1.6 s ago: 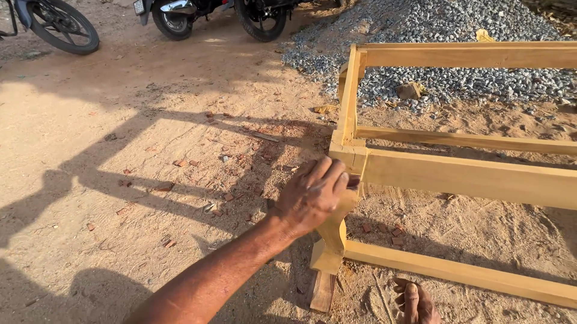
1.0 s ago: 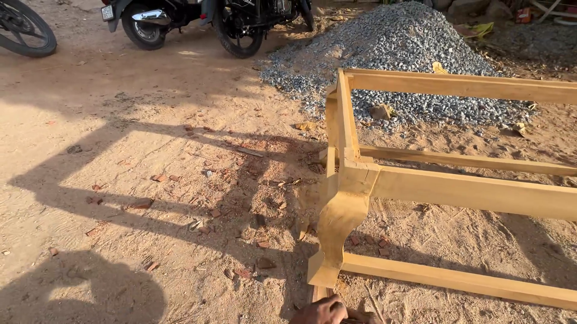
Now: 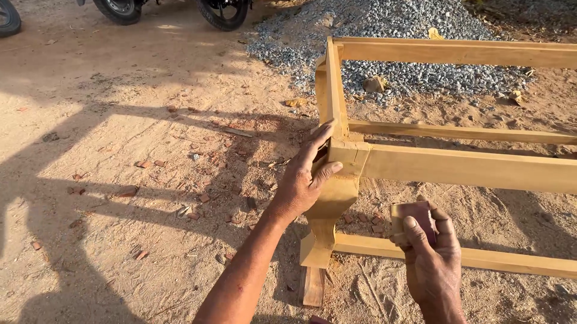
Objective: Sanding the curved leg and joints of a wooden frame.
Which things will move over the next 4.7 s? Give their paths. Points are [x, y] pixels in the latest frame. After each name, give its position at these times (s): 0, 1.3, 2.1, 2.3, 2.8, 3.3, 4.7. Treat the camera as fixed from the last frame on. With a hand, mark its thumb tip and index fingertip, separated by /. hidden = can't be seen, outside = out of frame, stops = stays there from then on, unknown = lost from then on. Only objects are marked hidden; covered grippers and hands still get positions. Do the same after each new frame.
folded maroon sandpaper: [414, 221] [380, 171] [377, 152] [385, 161] [365, 136] [378, 153] [350, 162]
small white pencil-like stick: hidden [426, 170] [423, 154] [429, 171] [419, 141] [442, 155] [410, 142]
left hand: [342, 165]/[331, 124] [328, 161]/[324, 149] [327, 162]/[323, 149] [327, 161]/[324, 149] [327, 161]/[323, 150] [327, 161]/[323, 148] [314, 158]/[317, 147]
right hand: [409, 223]/[419, 203] [363, 161]/[375, 166] [363, 147]/[379, 160] [369, 155]/[384, 155] [356, 138]/[366, 134] [370, 149]/[376, 149] [346, 158]/[350, 158]

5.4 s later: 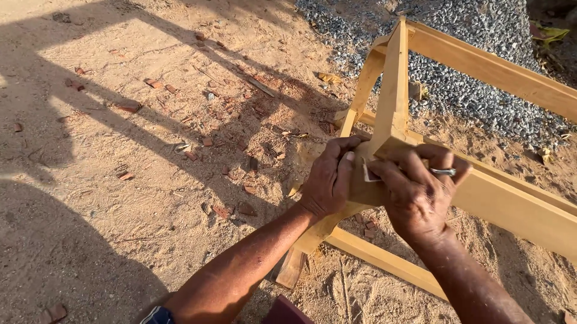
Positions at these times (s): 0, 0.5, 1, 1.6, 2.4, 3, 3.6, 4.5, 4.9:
folded maroon sandpaper: [370, 172] [400, 185] [382, 180] [400, 184] [400, 187] [388, 168] [393, 167] [401, 182] [386, 177]
small white pencil-like stick: [443, 171] [480, 181] [449, 154] [472, 154] [473, 177] [465, 171] [470, 176] [478, 192] [464, 185]
right hand: [384, 178]/[381, 170] [394, 186]/[395, 178] [395, 181]/[399, 175] [403, 186]/[405, 180] [396, 193]/[400, 183] [390, 176]/[394, 171] [397, 169]/[402, 172] [394, 176]/[400, 174] [392, 179]/[396, 179]

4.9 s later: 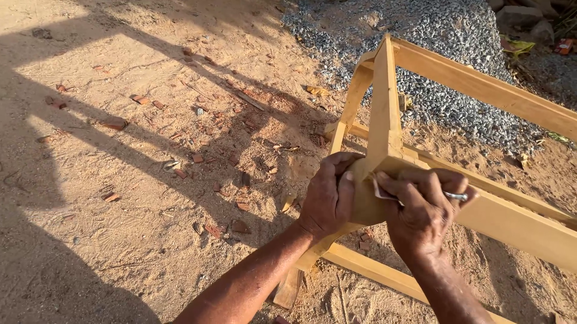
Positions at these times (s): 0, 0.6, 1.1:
folded maroon sandpaper: [381, 189] [406, 185] [406, 178]
small white pencil-like stick: [456, 195] [488, 197] [489, 187]
right hand: [387, 190]/[391, 190] [402, 179]/[410, 185] [402, 177]/[413, 182]

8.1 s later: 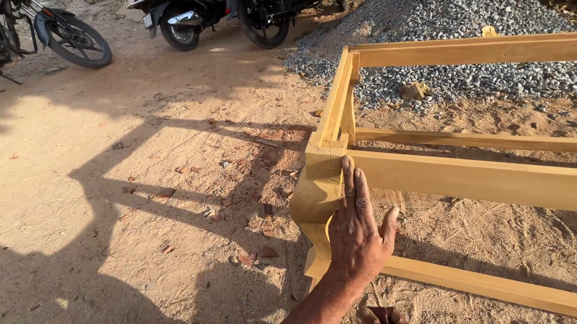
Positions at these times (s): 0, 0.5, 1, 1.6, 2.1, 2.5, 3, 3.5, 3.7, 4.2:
folded maroon sandpaper: hidden hidden [428, 304] [429, 129] [477, 116] [359, 130] [334, 139] [351, 134] [349, 133] [327, 142]
small white pencil-like stick: hidden hidden hidden hidden hidden [376, 114] hidden hidden hidden [363, 150]
left hand: [400, 209]/[359, 170] [405, 233]/[370, 191] [410, 228]/[399, 183] [397, 241]/[373, 203] [356, 185]/[340, 147] [326, 109]/[311, 108] [330, 119]/[321, 115] [332, 119]/[318, 116] [334, 119]/[320, 116] [329, 119]/[315, 116]

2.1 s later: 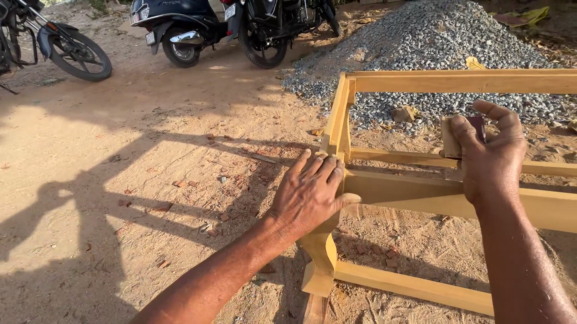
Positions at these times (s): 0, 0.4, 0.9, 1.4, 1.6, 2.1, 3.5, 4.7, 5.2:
folded maroon sandpaper: [463, 135] [357, 144] [333, 152] [348, 147] [347, 146] [327, 155] [331, 153] [328, 153] [422, 87]
small white pencil-like stick: hidden [372, 131] hidden hidden hidden [361, 163] [362, 155] [367, 156] [407, 143]
left hand: [353, 196]/[338, 160] [324, 124]/[309, 122] [327, 133]/[318, 129] [329, 133]/[316, 130] [331, 133]/[317, 130] [327, 134]/[313, 129] stops
right hand: [454, 120]/[470, 108] [346, 140]/[365, 124] [320, 147]/[337, 128] [356, 154]/[352, 148] [354, 150]/[349, 141] [345, 177]/[324, 154] [342, 169]/[329, 153] [382, 141]/[353, 132] [404, 126]/[393, 112]

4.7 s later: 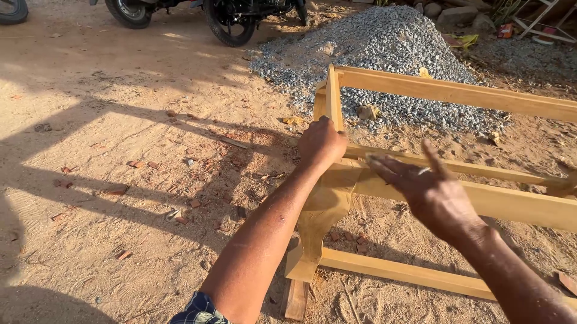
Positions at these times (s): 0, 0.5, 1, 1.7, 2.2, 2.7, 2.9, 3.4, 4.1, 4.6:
folded maroon sandpaper: [379, 164] [500, 116] [479, 135] [406, 182] [399, 183] [389, 196] [385, 199] [385, 207] [388, 171] [388, 144]
small white pencil-like stick: [424, 171] [477, 166] [548, 159] hidden hidden hidden hidden hidden [477, 185] [456, 158]
left hand: [343, 135]/[327, 129] [345, 134]/[328, 130] [342, 134]/[324, 128] [371, 140]/[376, 136] [380, 195]/[375, 196] [385, 228]/[375, 223] [378, 230]/[369, 227] [367, 230]/[355, 227] [267, 244]/[261, 240] [277, 243]/[274, 239]
right hand: [441, 159]/[412, 147] [470, 148]/[462, 133] [468, 159]/[439, 148] [428, 191]/[421, 176] [398, 212]/[392, 200] [391, 215]/[402, 206] [382, 218]/[397, 197] [393, 221]/[403, 214] [414, 180]/[414, 174] [408, 170]/[403, 161]

